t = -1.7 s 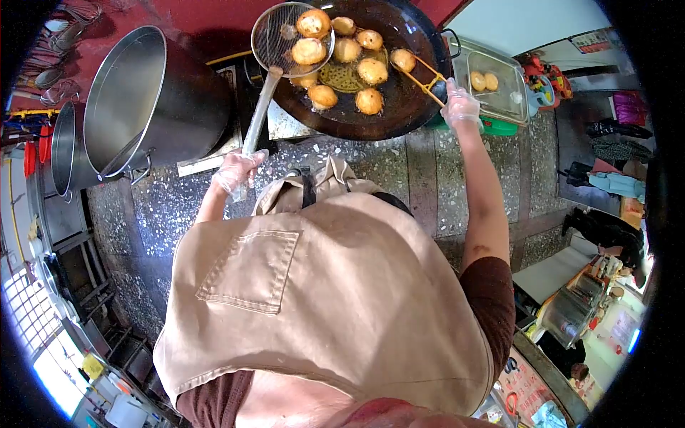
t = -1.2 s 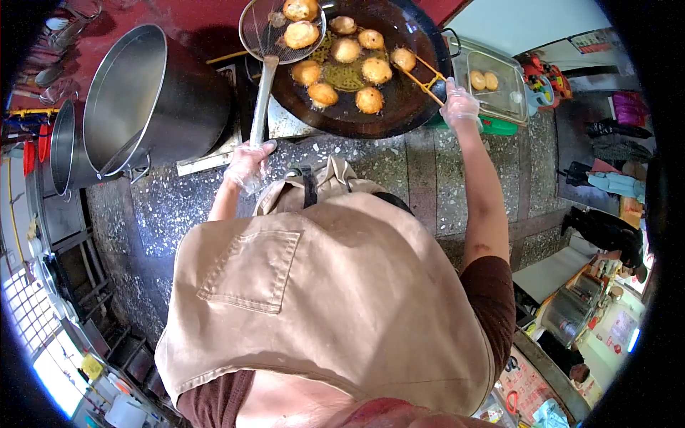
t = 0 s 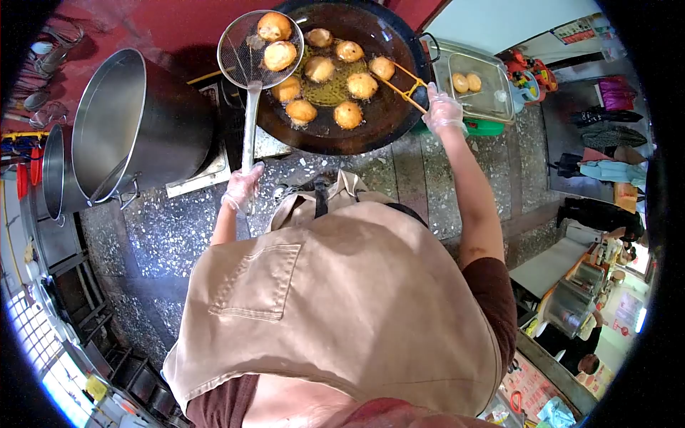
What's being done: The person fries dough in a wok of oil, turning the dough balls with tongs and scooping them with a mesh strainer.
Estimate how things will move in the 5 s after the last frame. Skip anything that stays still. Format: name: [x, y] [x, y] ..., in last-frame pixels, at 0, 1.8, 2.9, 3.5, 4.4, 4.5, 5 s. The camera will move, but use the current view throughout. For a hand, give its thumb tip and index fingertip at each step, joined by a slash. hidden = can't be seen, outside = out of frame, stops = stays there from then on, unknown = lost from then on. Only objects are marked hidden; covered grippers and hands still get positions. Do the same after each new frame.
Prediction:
orange wooden tongs: [407, 89] [411, 90] [407, 90] [400, 131] [385, 120] [389, 120] [402, 126]
golden fried dough ball with dark spots: [274, 27] [294, 33] [282, 31] [278, 30] [279, 30] stops
golden fried dough ball: [362, 86] [362, 86] [362, 86] [362, 86] [366, 95] [364, 93] [368, 102]
left hand: [262, 165]/[257, 178] [248, 163]/[241, 170] [255, 166]/[249, 183] stops
right hand: [432, 109]/[432, 86] [422, 111]/[430, 93] [418, 117]/[435, 92] [402, 160]/[387, 159] [397, 143]/[411, 128] [393, 148]/[405, 141] [405, 149]/[418, 149]

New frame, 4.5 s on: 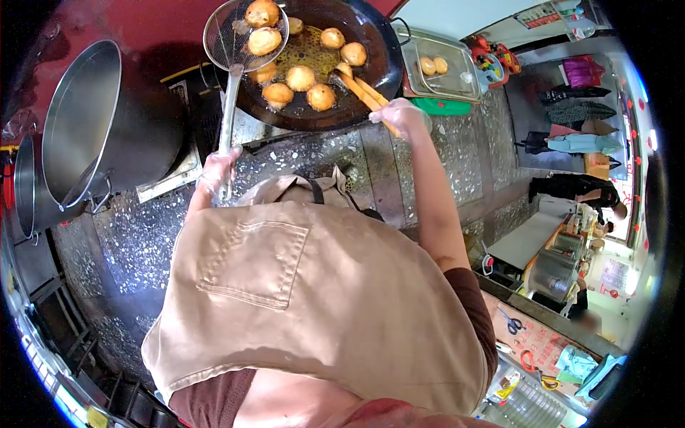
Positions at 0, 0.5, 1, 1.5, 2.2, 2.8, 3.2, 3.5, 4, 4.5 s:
wire mesh strainer with metal handle: [237, 72] [238, 72] [238, 72] [238, 70] [235, 71] [218, 58] [216, 45] [224, 60] [260, 87] [259, 85]
orange wooden tongs: [369, 96] [382, 101] [374, 110] [365, 119] [336, 117] [285, 91] [301, 83] [323, 87] [280, 87] [330, 87]
golden fried dough ball with dark spots: [262, 13] [268, 14] [267, 15] [266, 16] [261, 17] [239, 1] outside [247, 7] [295, 32] [281, 27]
golden fried dough ball: [264, 41] [268, 42] [268, 42] [267, 41] [263, 40] [244, 22] [240, 13] [248, 31] [295, 59] [284, 54]
golden fried dough ball with pale patch: [263, 72] [263, 72] [263, 72] [263, 72] [263, 72] [263, 72] [267, 57] [285, 47] [264, 45] [258, 52]
golden fried dough ball: [342, 73] [347, 81] [333, 85] [336, 78] stops
left hand: [240, 148]/[233, 164] [239, 149]/[231, 164] [238, 150]/[229, 165] [239, 150]/[230, 166] [242, 150]/[235, 163] [240, 140]/[234, 151] [240, 126]/[234, 131] [240, 133]/[234, 143] [259, 166]/[252, 177] [268, 167]/[264, 176]
right hand: [376, 121]/[386, 117] [387, 122]/[398, 123] [394, 133]/[407, 99] [368, 153]/[391, 136] [343, 152]/[372, 122] [291, 114]/[315, 86] [309, 94]/[308, 101] [341, 107]/[333, 111] [299, 95]/[272, 112] [353, 111]/[326, 119]

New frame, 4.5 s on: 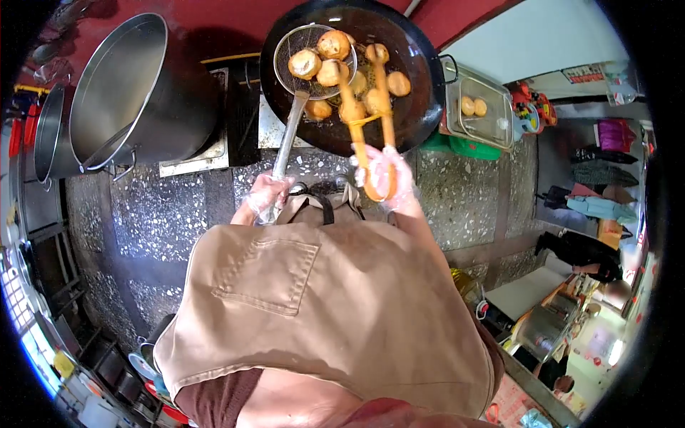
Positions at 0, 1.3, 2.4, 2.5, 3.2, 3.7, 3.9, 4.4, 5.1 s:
wire mesh strainer with metal handle: [301, 98] [302, 97] [298, 96] [298, 96] [295, 98] [301, 101] [302, 101] [289, 88] [292, 87]
orange wooden tongs: [369, 118] [369, 104] [348, 117] [345, 117] [331, 116] [331, 126] [329, 129] [373, 157] [372, 152]
golden fried dough ball: [331, 73] [335, 74] [325, 71] [324, 71] [309, 69] [327, 81] [328, 83] [337, 118] [340, 130]
left hand: [294, 180]/[288, 188] [292, 181]/[285, 187] [296, 179]/[291, 186] [295, 180]/[290, 186] [297, 181]/[291, 185] [283, 184]/[277, 189] [281, 183]/[274, 189] [276, 161]/[267, 167] [277, 160]/[269, 168]
right hand: [386, 147]/[359, 148] [384, 131]/[375, 136] [342, 151]/[343, 159] [337, 151]/[338, 158] [324, 154]/[333, 151] [317, 148]/[315, 155] [317, 152]/[314, 158] [380, 189]/[386, 173] [391, 182]/[408, 153]

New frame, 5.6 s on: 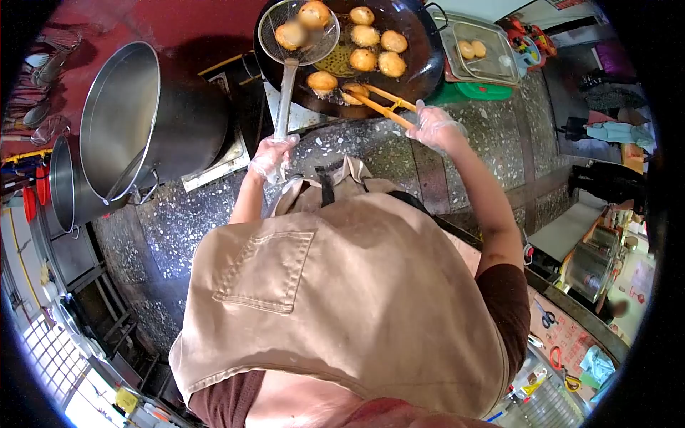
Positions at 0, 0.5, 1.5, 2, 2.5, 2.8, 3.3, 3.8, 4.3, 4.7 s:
right hand: [411, 132]/[424, 103] [406, 132]/[419, 109] [404, 131]/[418, 110] [406, 130]/[419, 109] [407, 128]/[420, 116] [407, 126]/[418, 111] stops

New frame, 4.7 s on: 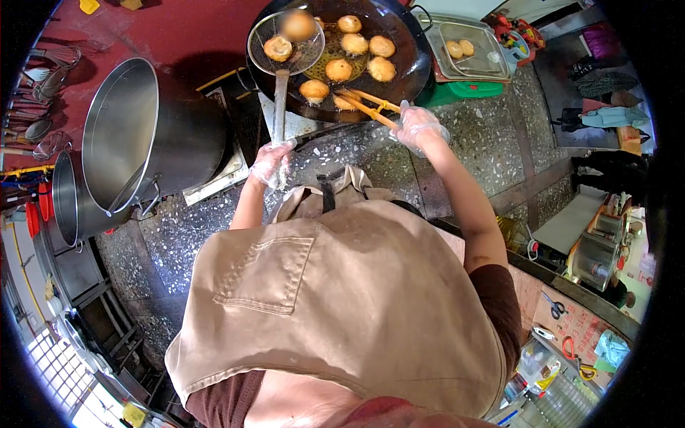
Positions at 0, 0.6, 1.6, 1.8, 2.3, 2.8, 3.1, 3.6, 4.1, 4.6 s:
wire mesh strainer with metal handle: [281, 76] [282, 76] [284, 77] [284, 77] [284, 77] [285, 78] [288, 80] [293, 81] stops
golden fried dough ball with dark spots: [299, 26] [298, 26] [301, 27] [300, 27] [301, 27] [303, 24] [307, 26] [314, 28] [315, 30] [318, 32]
golden fried dough ball: [346, 100] [346, 100] [347, 101] [346, 102] [348, 100] [353, 102] [359, 103] [358, 105] stops
golden fried dough ball with pale patch: [277, 48] [278, 48] [280, 49] [279, 49] [280, 49] [283, 47] [286, 49] [293, 52] stops
right hand: [394, 129]/[407, 109] [397, 131]/[407, 107] [395, 130]/[408, 112] [395, 131]/[407, 115] [397, 137]/[406, 128] [393, 141]/[404, 133] [390, 146]/[396, 137] [384, 146]/[388, 135] stops

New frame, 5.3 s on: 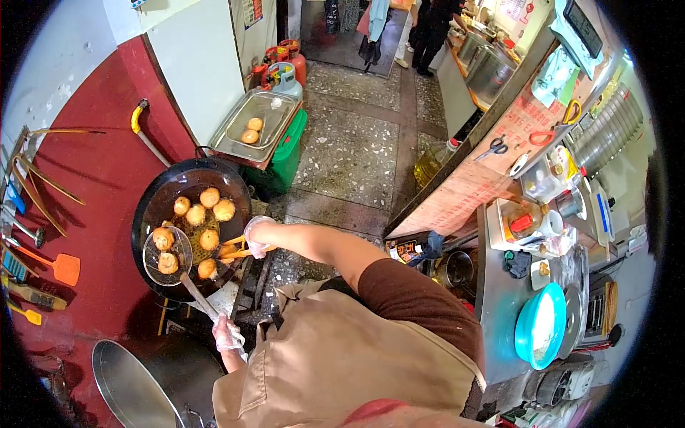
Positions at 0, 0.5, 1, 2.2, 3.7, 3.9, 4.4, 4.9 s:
wire mesh strainer with metal handle: [185, 278] [184, 278] [186, 278] [195, 286] [241, 243] stops
orange wooden tongs: [242, 247] [242, 247] [244, 246] [243, 238] [234, 210] [228, 219] [229, 218] [232, 212]
golden fried dough ball with dark spots: [163, 239] [162, 239] [162, 239] [163, 253] [197, 245] [196, 240] stops
golden fried dough ball: [227, 253] [227, 253] [228, 253] [220, 257] [234, 238] [229, 245] hidden hidden
golden fried dough ball with pale patch: [168, 262] [167, 263] [168, 263] [172, 276] [220, 256] [219, 250] [217, 249] [214, 250]
left hand: [222, 313]/[226, 320] [222, 313]/[226, 319] [223, 313]/[228, 319] [253, 306]/[259, 310] [277, 212]/[284, 213] stops
right hand: [266, 256]/[263, 248] [265, 254]/[263, 247] [266, 254]/[263, 246] [263, 236]/[262, 222] [244, 198]/[241, 194] [239, 206]/[236, 202] [239, 206]/[236, 201] [244, 200]/[240, 196]

